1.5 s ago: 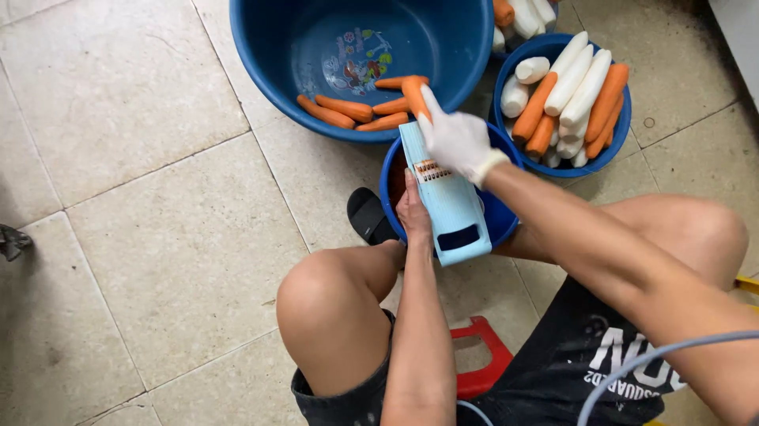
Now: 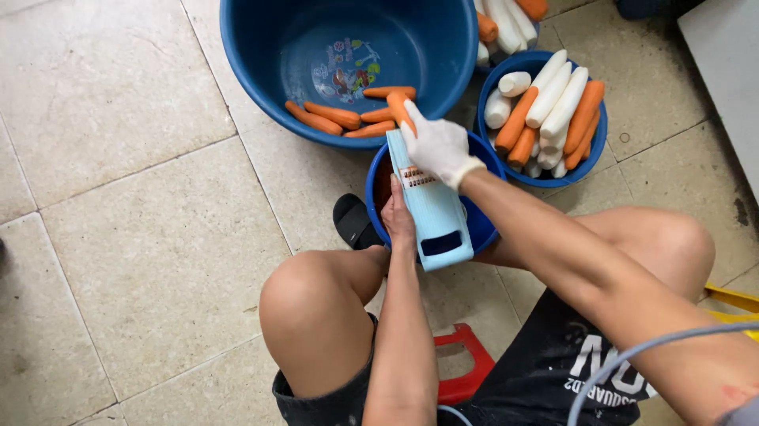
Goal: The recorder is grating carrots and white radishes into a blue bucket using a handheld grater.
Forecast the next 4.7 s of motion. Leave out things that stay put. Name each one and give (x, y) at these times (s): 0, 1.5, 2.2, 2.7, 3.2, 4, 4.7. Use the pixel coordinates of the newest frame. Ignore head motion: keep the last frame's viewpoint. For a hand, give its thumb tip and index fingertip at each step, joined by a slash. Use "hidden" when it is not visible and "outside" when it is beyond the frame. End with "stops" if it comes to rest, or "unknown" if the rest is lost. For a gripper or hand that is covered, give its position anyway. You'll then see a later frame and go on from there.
light blue handheld grater: (429, 199) (433, 201) (425, 195) (427, 197) (432, 197) (408, 187) (441, 198)
peeled orange carrot: (402, 114) (403, 120) (423, 184) (425, 184) (422, 126) (465, 151) (504, 174)
left hand: (396, 177)/(417, 184) (400, 180)/(421, 188) (398, 179)/(418, 181) (398, 182)/(418, 182) (396, 179)/(417, 182) (376, 169)/(404, 149) (405, 179)/(439, 166)
right hand: (405, 125)/(409, 99) (413, 142)/(413, 116) (437, 204)/(432, 181) (434, 199)/(429, 175) (427, 125)/(430, 111) (432, 172)/(422, 160) (491, 181)/(502, 174)

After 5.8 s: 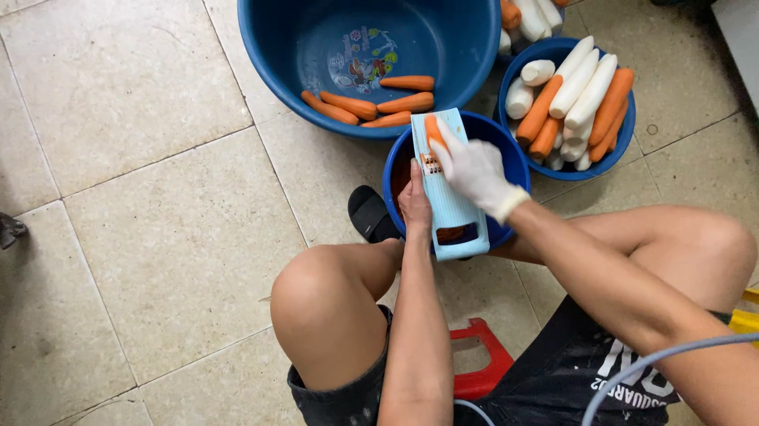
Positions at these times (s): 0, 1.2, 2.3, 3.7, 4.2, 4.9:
peeled orange carrot: (436, 135) (438, 159) (428, 102) (431, 131) (438, 165) (437, 92)
right hand: (434, 147)/(438, 121) (441, 174)/(441, 153) (428, 112)/(429, 98) (434, 136)/(433, 136) (440, 172)/(442, 168) (433, 86)/(440, 91)

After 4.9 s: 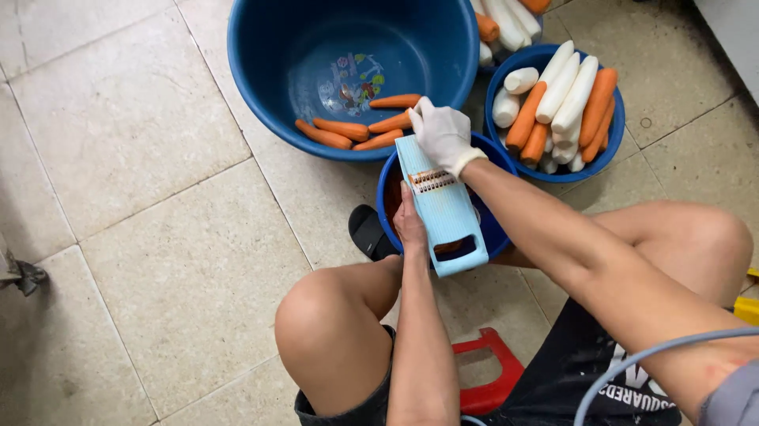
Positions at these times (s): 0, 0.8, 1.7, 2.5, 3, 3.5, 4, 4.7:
peeled orange carrot: (417, 115) (414, 124) (435, 210) (417, 144) (434, 208) (437, 215) (436, 206) (438, 205)
right hand: (412, 110)/(420, 113) (408, 116)/(416, 121) (437, 215)/(442, 216) (417, 131)/(421, 139) (439, 211)/(447, 216) (441, 215)/(446, 216) (437, 202)/(442, 205) (443, 206)/(443, 206)

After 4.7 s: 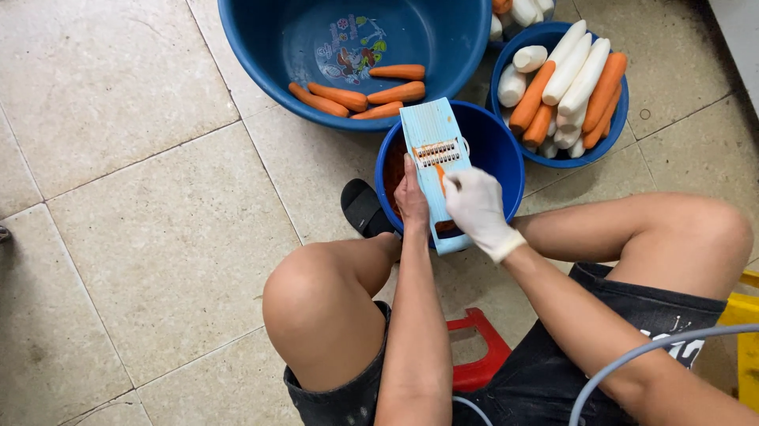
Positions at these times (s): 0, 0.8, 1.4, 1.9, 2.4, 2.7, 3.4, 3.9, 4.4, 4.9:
peeled orange carrot: (441, 180) (426, 132) (417, 107) (424, 114) (434, 147) (474, 117) hidden hidden hidden hidden
long peeled white radish: (585, 76) (585, 76) (585, 76) (585, 76) (585, 76) (585, 76) (604, 68) (632, 89) (437, 198) (469, 197)
right hand: (447, 181)/(446, 181) (429, 129)/(430, 132) (418, 104)/(419, 105) (423, 112)/(423, 111) (435, 142)/(432, 140) (475, 110)/(473, 103) (576, 81)/(597, 84) (561, 116)/(576, 87) (410, 210)/(435, 170) (469, 214)/(479, 179)

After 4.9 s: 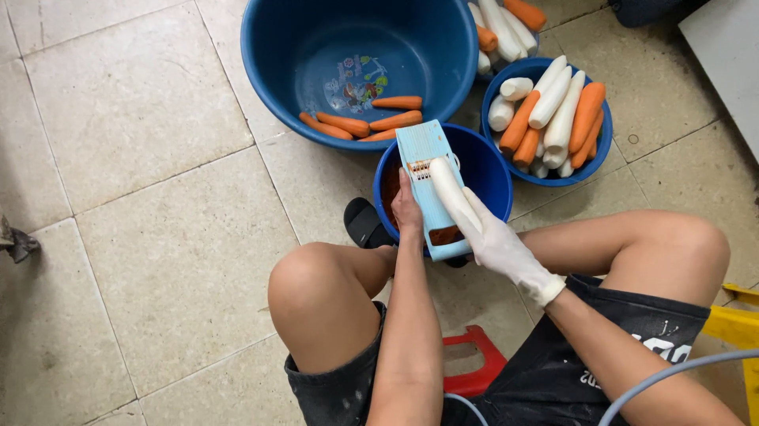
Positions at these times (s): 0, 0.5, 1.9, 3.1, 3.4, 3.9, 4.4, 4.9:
long peeled white radish: (455, 204) (415, 128) (409, 129) (437, 214) (415, 128) (411, 121) stops
right hand: (457, 220)/(467, 190) (427, 147)/(421, 122) (420, 147)/(414, 125) (470, 241)/(443, 211) (420, 141)/(416, 125) (427, 135)/(404, 94) (426, 134)/(417, 109) (423, 130)/(408, 90)

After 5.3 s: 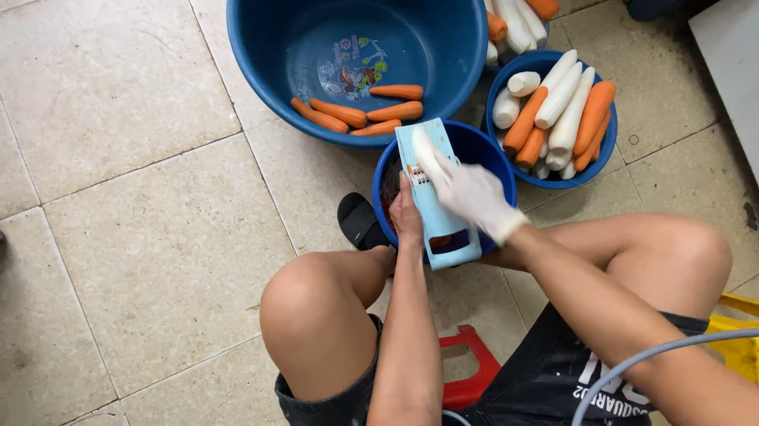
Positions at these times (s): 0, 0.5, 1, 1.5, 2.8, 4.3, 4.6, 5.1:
long peeled white radish: (433, 163) (430, 159) (432, 164) (429, 169) (443, 212) (441, 216) (422, 130) (419, 131)
right hand: (442, 174)/(423, 146) (433, 171)/(421, 141) (437, 171)/(420, 136) (429, 172)/(421, 149) (445, 217)/(422, 192) (447, 229)/(435, 196) (430, 145)/(410, 105) (422, 139)/(407, 102)

